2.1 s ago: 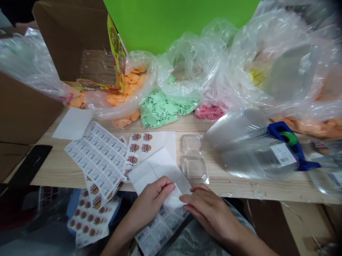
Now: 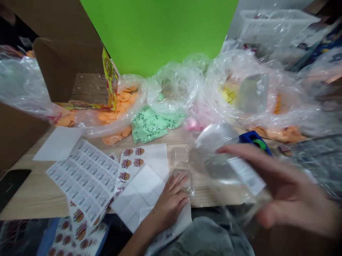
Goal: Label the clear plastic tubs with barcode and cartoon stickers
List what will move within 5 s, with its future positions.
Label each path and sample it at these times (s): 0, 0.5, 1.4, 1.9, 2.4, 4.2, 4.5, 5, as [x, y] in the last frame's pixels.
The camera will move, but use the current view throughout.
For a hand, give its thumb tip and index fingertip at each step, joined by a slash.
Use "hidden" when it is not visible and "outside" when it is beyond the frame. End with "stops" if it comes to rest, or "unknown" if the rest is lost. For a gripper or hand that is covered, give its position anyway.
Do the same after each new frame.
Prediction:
barcode label sheet: [152, 206] [161, 226] [151, 220] [147, 223] [148, 218] hidden [61, 183] [61, 183]
clear plastic tub: [235, 181] [244, 157] stops
barcode sticker: [247, 176] [251, 168] [256, 160] stops
barcode sticker: hidden hidden hidden hidden hidden [190, 174] [185, 176] [182, 175]
barcode sticker: hidden hidden hidden hidden hidden [199, 148] [191, 151] [188, 153]
left hand: [187, 198]/[189, 200] [170, 179]/[166, 192] [168, 212]/[175, 218] [163, 193]/[160, 205] [160, 190]/[164, 199] unknown

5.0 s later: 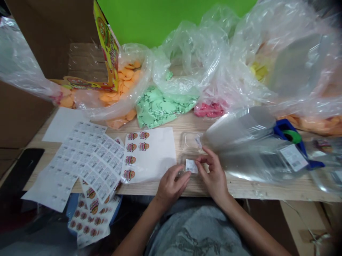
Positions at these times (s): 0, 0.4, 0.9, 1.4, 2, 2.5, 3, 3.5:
clear plastic tub: [191, 155] [192, 154] [194, 156] [186, 155] [171, 153] [162, 151] stops
clear plastic tub: hidden hidden hidden [197, 162] [192, 154] [187, 154] [188, 153] [194, 157]
barcode sticker: [192, 166] [192, 166] [184, 165] [176, 165] hidden hidden hidden [166, 160]
barcode sticker: [199, 142] [206, 143] [212, 151] [216, 145] [207, 147] [198, 166] [194, 164] [195, 168]
left hand: [186, 179]/[191, 173] [194, 186]/[192, 170] [191, 169]/[193, 151] [186, 166]/[188, 151] unknown
right hand: [199, 163]/[202, 148] [206, 164]/[207, 148] [203, 179]/[216, 160] [195, 175]/[219, 155] [199, 170]/[207, 155] [203, 160]/[204, 151] [196, 162]/[197, 150] [213, 173]/[205, 165]

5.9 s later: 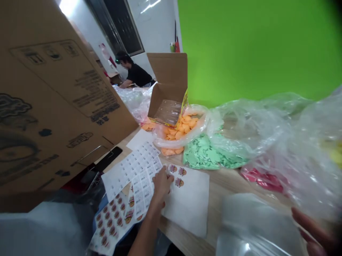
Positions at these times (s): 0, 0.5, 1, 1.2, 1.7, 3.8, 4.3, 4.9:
cartoon sticker sheet: [185, 198] [189, 200] [183, 196] [193, 200] [239, 197] [223, 214] [217, 196] [215, 188]
stack of clear plastic tubs: [256, 231] [256, 231] [256, 231] [256, 231] [256, 231] [256, 231] [256, 231] outside
clear plastic tub: hidden hidden hidden hidden hidden [268, 246] [271, 245] [284, 248]
cartoon burger sticker: hidden hidden hidden hidden [251, 214] [287, 211] [285, 211] [306, 237]
left hand: [171, 174]/[166, 169] [177, 172]/[173, 171] [180, 170]/[178, 179] [198, 186]/[198, 195] [227, 200]/[234, 222] [225, 233]/[258, 228] [223, 225]/[261, 231] [230, 201]/[244, 197]

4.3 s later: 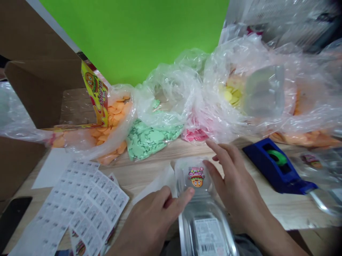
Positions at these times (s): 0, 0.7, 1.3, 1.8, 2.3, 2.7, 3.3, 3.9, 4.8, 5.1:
cartoon sticker sheet: [158, 186] [151, 182] [145, 181] [105, 227] outside [121, 218] [103, 224] [154, 227] stops
stack of clear plastic tubs: [202, 210] [199, 221] [199, 213] [199, 213] [199, 213] [199, 213] [199, 213] [199, 213] [194, 220] [195, 211]
clear plastic tub: hidden hidden [199, 207] [199, 207] [199, 207] [199, 207] [199, 207] [198, 206] [197, 218] [246, 195]
clear plastic tub: [201, 203] [199, 219] [234, 190] [231, 199] [231, 199] [231, 199] [231, 199] hidden hidden hidden
barcode sticker: hidden hidden [208, 242] [208, 242] [208, 242] [208, 242] [208, 242] [208, 242] [203, 245] [250, 218]
barcode sticker: [209, 237] [204, 252] [236, 204] hidden hidden hidden [237, 208] hidden hidden hidden
cartoon burger sticker: [196, 177] [199, 218] [233, 172] [229, 190] [229, 190] [229, 190] hidden hidden hidden hidden
cartoon burger sticker: hidden hidden hidden hidden [145, 203] [144, 212] [209, 184] [197, 179] [198, 208] [244, 173]
left hand: [166, 214]/[193, 195] [165, 187]/[176, 173] [157, 196]/[170, 186] [103, 174]/[116, 168] [92, 246]/[111, 191] [102, 219]/[117, 216] [131, 223]/[140, 234] [174, 201]/[197, 191] [168, 191]/[184, 172] [164, 191]/[187, 175]
right hand: [207, 163]/[207, 142] [202, 214]/[208, 174] [230, 167]/[233, 152] [181, 208]/[169, 184] [150, 202]/[128, 196] [161, 221]/[132, 233] [216, 173]/[217, 163] [210, 169]/[213, 150] [208, 203]/[214, 171] [252, 170]/[253, 153]

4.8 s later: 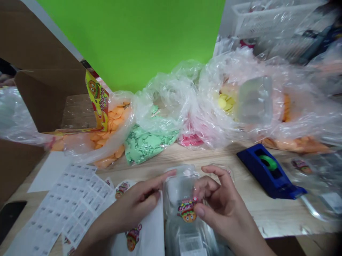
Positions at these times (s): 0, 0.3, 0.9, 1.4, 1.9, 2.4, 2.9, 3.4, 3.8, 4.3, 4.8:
cartoon sticker sheet: [144, 226] [144, 226] [119, 246] outside outside outside outside outside [109, 241] [119, 202] [135, 203]
stack of clear plastic tubs: [186, 224] [188, 216] [185, 226] stops
clear plastic tub: [188, 222] [238, 200] [226, 195] [220, 206] [220, 206] [220, 206] [220, 206] [220, 206] [220, 206] [220, 206] hidden
barcode sticker: [192, 247] [241, 223] [232, 212] hidden hidden hidden hidden hidden [229, 217] [229, 217] hidden
cartoon burger sticker: [188, 210] [235, 177] [221, 176] [218, 188] [218, 188] [218, 188] [218, 188] [218, 188] [218, 188] hidden hidden
cartoon burger sticker: hidden hidden hidden hidden outside outside outside outside [91, 251] [189, 187] [187, 183]
left hand: [160, 194]/[176, 175] [157, 194]/[179, 179] [112, 201]/[121, 201] [109, 195]/[96, 217] [92, 232]/[93, 245] [85, 238]/outside [73, 240]/[94, 248] [81, 215]/[89, 235] [93, 186]/[98, 192] [146, 229]/[159, 239] [162, 216]/[171, 223]
right hand: [195, 204]/[203, 174] [241, 174]/[244, 157] [234, 177]/[226, 167] outside/[133, 211] [123, 239]/[100, 227] [110, 251]/[98, 235] [103, 255]/[95, 229] outside/[85, 241] unknown

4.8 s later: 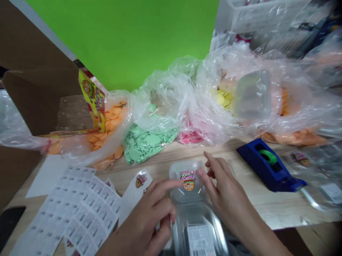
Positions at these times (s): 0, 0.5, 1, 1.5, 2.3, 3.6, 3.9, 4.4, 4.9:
cartoon sticker sheet: [136, 203] [136, 203] [145, 234] outside [120, 246] [150, 238] stops
stack of clear plastic tubs: [195, 213] [192, 223] [192, 212] [192, 212] [192, 212] [192, 212] [192, 212] [194, 220] [192, 213]
clear plastic tub: [194, 206] [194, 219] [227, 196] [220, 196] stops
clear plastic tub: hidden hidden [192, 205] [192, 205] [192, 205] [192, 205] [193, 207] [196, 213] [257, 208]
barcode sticker: [201, 240] [198, 242] [235, 214] hidden hidden hidden hidden hidden hidden
cartoon burger sticker: [188, 181] [191, 203] [222, 176] [219, 181] stops
cartoon burger sticker: hidden hidden hidden outside [127, 227] [191, 183] [188, 185] [195, 200] [255, 175]
left hand: [164, 214]/[173, 221] [156, 206]/[159, 222] [139, 204]/[143, 206] [114, 196]/[110, 208] [115, 193]/[115, 206] [174, 224]/[177, 233] [172, 212]/[172, 221] [163, 212]/[167, 220] [160, 209]/[162, 218]
right hand: [199, 172]/[201, 154] [203, 194]/[206, 166] [227, 173]/[228, 164] [128, 245]/[117, 227] [138, 224]/[123, 234] [193, 173]/[190, 172] [193, 173]/[193, 158] [193, 194]/[194, 163] [257, 188]/[245, 157]

